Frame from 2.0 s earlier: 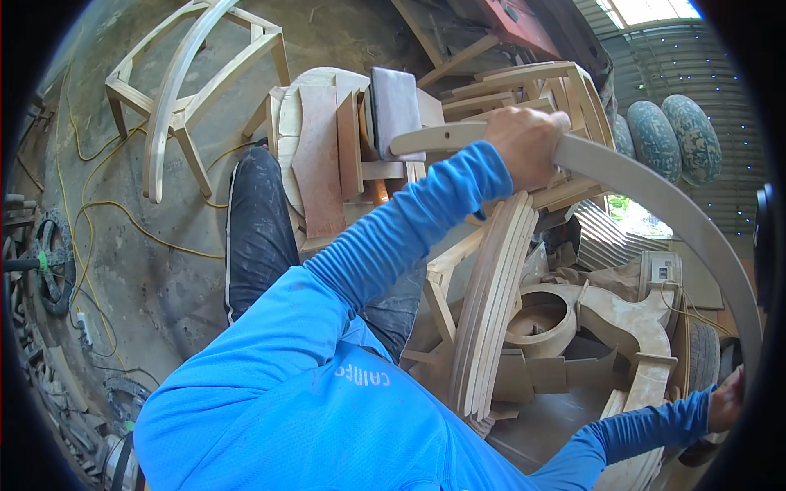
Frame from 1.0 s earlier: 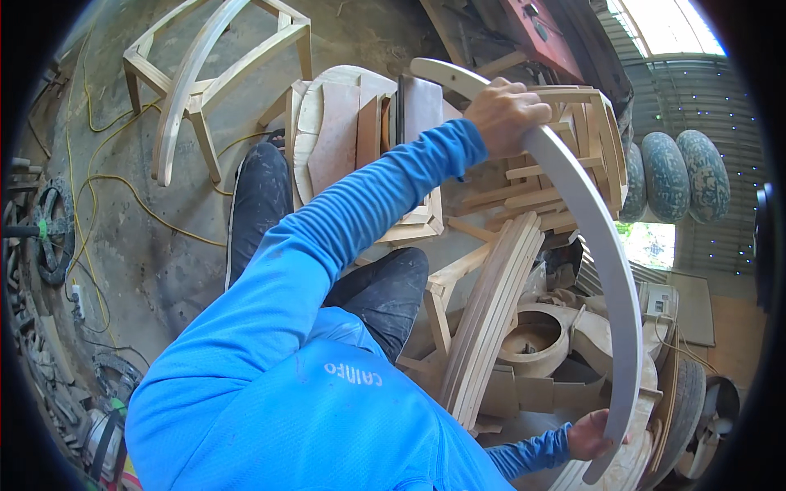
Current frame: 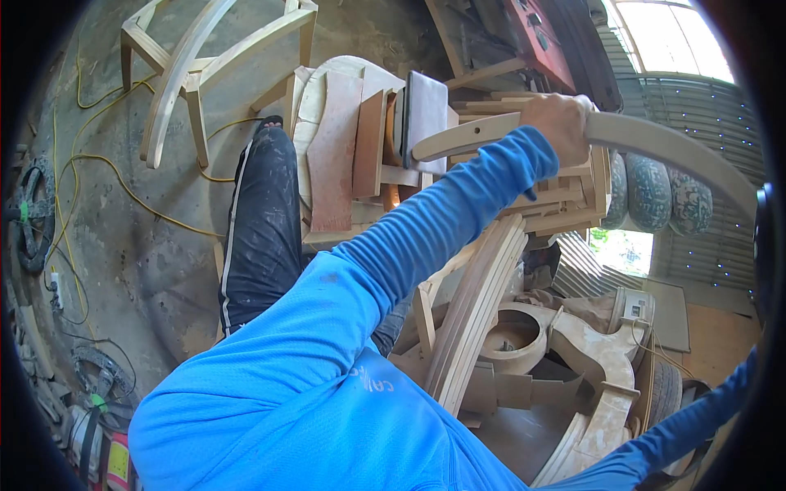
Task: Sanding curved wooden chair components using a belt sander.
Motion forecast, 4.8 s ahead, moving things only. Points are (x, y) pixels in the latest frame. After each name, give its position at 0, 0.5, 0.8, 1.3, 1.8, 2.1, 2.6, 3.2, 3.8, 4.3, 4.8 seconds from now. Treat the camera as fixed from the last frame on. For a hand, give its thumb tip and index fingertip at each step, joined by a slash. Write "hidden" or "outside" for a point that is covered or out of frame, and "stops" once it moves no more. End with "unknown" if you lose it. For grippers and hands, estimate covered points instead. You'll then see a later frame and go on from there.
curved wooden chair rail: (682, 150) (661, 183) (499, 231) (445, 274) (455, 346) (449, 336) (444, 328) (420, 329) (421, 312) (421, 308) (435, 299)
left hand: (581, 139)/(581, 122) (569, 122)/(573, 106) (500, 232)/(503, 225) (460, 304)/(462, 299) (387, 252)/(404, 239) (377, 258)/(393, 237) (389, 192)/(408, 198) (308, 144)/(337, 164) (305, 123)/(317, 140) (288, 116)/(298, 133) (294, 146)/(299, 164)

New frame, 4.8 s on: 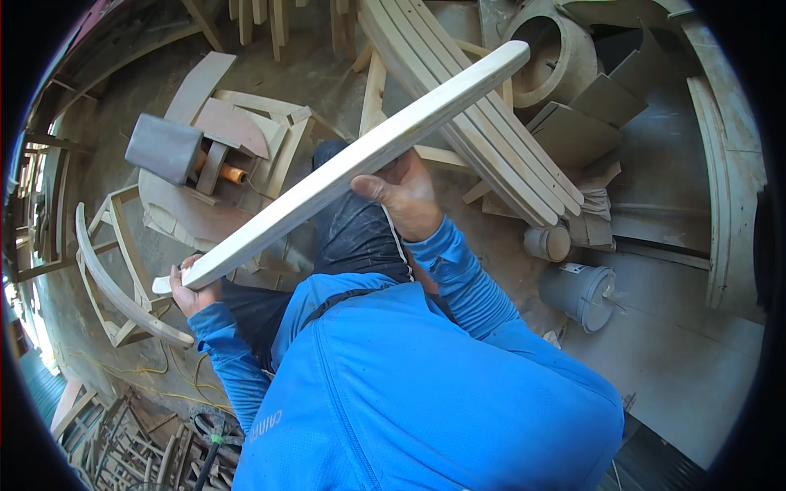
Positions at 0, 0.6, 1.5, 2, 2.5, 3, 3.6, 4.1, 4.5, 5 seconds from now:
curved wooden chair rail: (341, 172) outside (154, 124) (248, 161) (231, 164) (206, 158) (215, 140) (208, 155) (219, 148) (216, 159)
left hand: (170, 267)/(181, 267) (201, 221)/(233, 222) (53, 162)/(100, 93) (255, 132)/(228, 109) (229, 142)/(239, 145) (197, 127)/(192, 114) (211, 119)/(197, 102) (207, 129)/(188, 113) (213, 123)/(193, 108) (218, 138)/(197, 121)
right hand: (352, 185)/(367, 137) (340, 3)/outside (421, 249)/(387, 221) (434, 235)/(423, 198) (470, 231)/(439, 179) (403, 215)/(365, 159) (433, 206)/(407, 148) (427, 227)/(382, 170) (436, 233)/(404, 169) (432, 233)/(400, 176)

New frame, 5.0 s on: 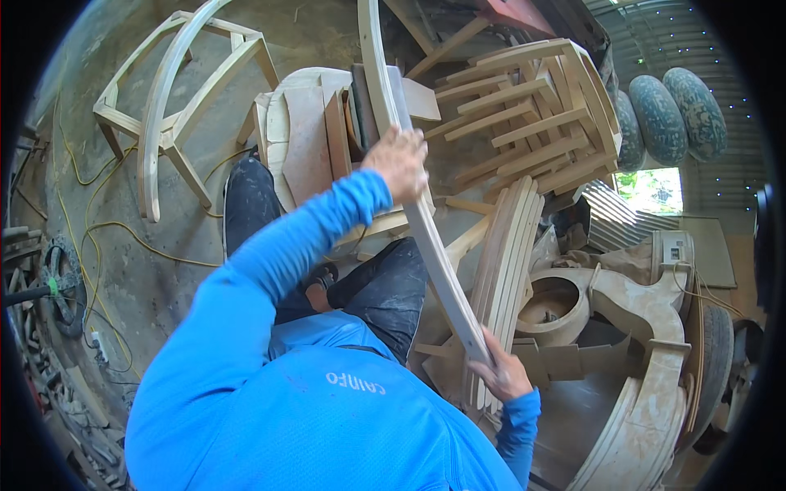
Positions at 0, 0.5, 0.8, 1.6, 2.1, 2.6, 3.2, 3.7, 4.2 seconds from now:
curved wooden chair rail: (409, 187) (414, 202) (411, 167) (421, 173) (425, 224) (417, 178) (335, 170) (319, 187) (319, 187)
left hand: (422, 177)/(421, 144) (429, 182)/(432, 155) (416, 111)/(422, 86) (433, 158)/(428, 125) (432, 200)/(426, 160) (415, 139)/(403, 101) (280, 143)/(323, 135) (245, 144)/(320, 137) (222, 119)/(271, 116)
right hand: (472, 367)/(486, 328) (459, 363)/(453, 354) (451, 295)/(449, 295) (481, 357)/(497, 341) (476, 391)/(487, 365) (466, 337)/(475, 296) (456, 324)/(472, 317) (446, 320)/(453, 313) (426, 338)/(432, 332)

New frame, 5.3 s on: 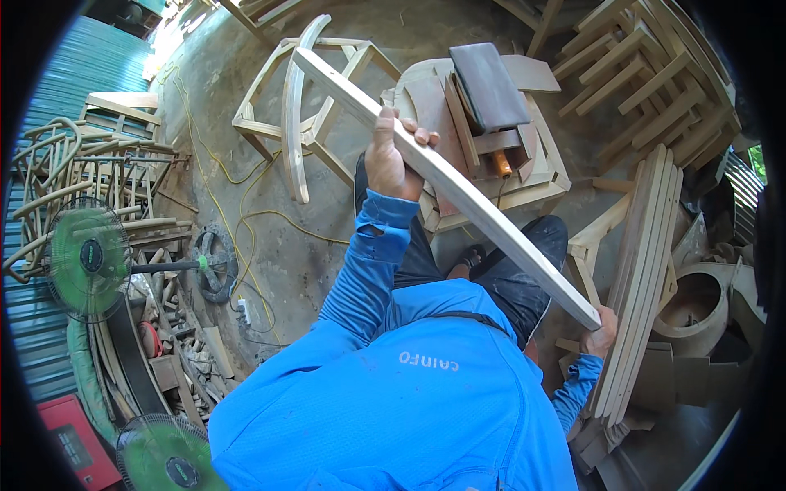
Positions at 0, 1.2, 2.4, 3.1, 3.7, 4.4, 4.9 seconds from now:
curved wooden chair rail: (442, 176) (463, 197) (501, 216) (553, 208) (542, 192) (548, 200) (531, 135)
left hand: (375, 113)/(394, 114) (359, 118)/(376, 128) (395, 125)/(394, 136) (572, 230)/(574, 221) (560, 174)/(565, 140) (562, 201)/(574, 168) (513, 96)/(520, 68)
right hand: (590, 316)/(594, 311) (568, 320)/(579, 313) (595, 308)/(597, 290) (652, 412)/(649, 403) (652, 396)/(644, 394) (666, 420)/(663, 405) (625, 330)/(629, 320)

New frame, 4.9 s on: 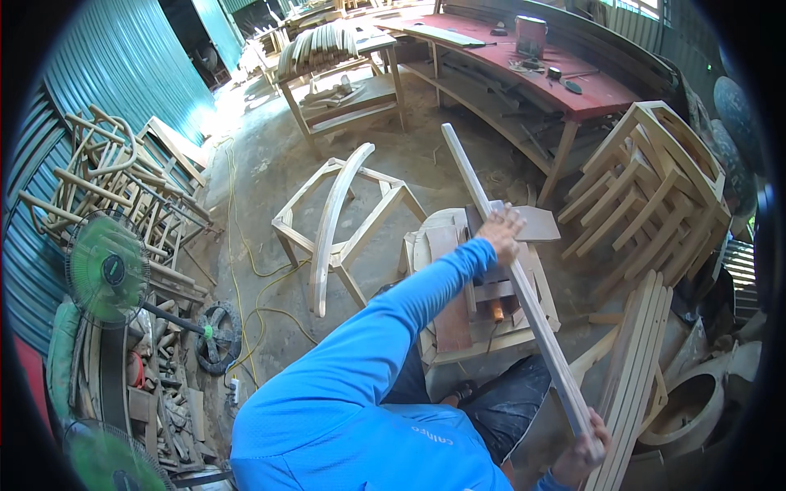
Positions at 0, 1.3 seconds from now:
curved wooden chair rail: (522, 285) (524, 333)
left hand: (515, 247)/(525, 222) (525, 291)/(530, 263)
right hand: (590, 442)/(597, 434) outside/(554, 483)

